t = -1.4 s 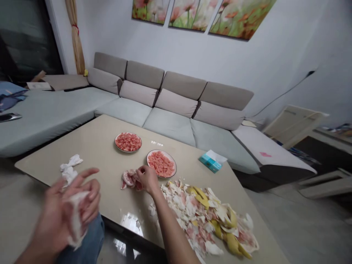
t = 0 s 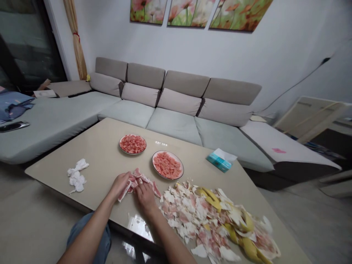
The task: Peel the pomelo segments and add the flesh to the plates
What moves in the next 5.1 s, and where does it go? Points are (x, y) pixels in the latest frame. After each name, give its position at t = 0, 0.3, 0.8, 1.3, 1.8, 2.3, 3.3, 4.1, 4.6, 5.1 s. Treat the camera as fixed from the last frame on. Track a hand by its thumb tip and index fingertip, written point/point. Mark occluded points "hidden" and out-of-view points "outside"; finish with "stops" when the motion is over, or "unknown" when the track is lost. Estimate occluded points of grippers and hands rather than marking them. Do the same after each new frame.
large pink pomelo segment: (125, 190) (124, 191) (126, 195) (125, 194) (130, 191) (124, 187) (114, 179) (165, 188) (165, 192) (163, 193)
bunch of unpeeled pomelo segments: (143, 180) (143, 180) (143, 180) (143, 180) (143, 180) (143, 180) (128, 171) (136, 173) stops
left hand: (133, 172)/(136, 178) (133, 172)/(135, 179) (140, 176)/(139, 183) (140, 178)/(137, 184) (140, 175)/(142, 179) (127, 173)/(129, 173) (112, 170)/(114, 169) (166, 185)/(165, 174) (169, 195)/(167, 179) (166, 195)/(165, 179)
right hand: (137, 188)/(134, 188) (161, 199)/(158, 201) (138, 190)/(137, 193) (200, 203)/(196, 206) (210, 200)/(211, 206) (203, 199)/(199, 190) (131, 177)/(135, 169) (167, 195)/(168, 187) (172, 199)/(171, 200) (168, 193)/(167, 197)

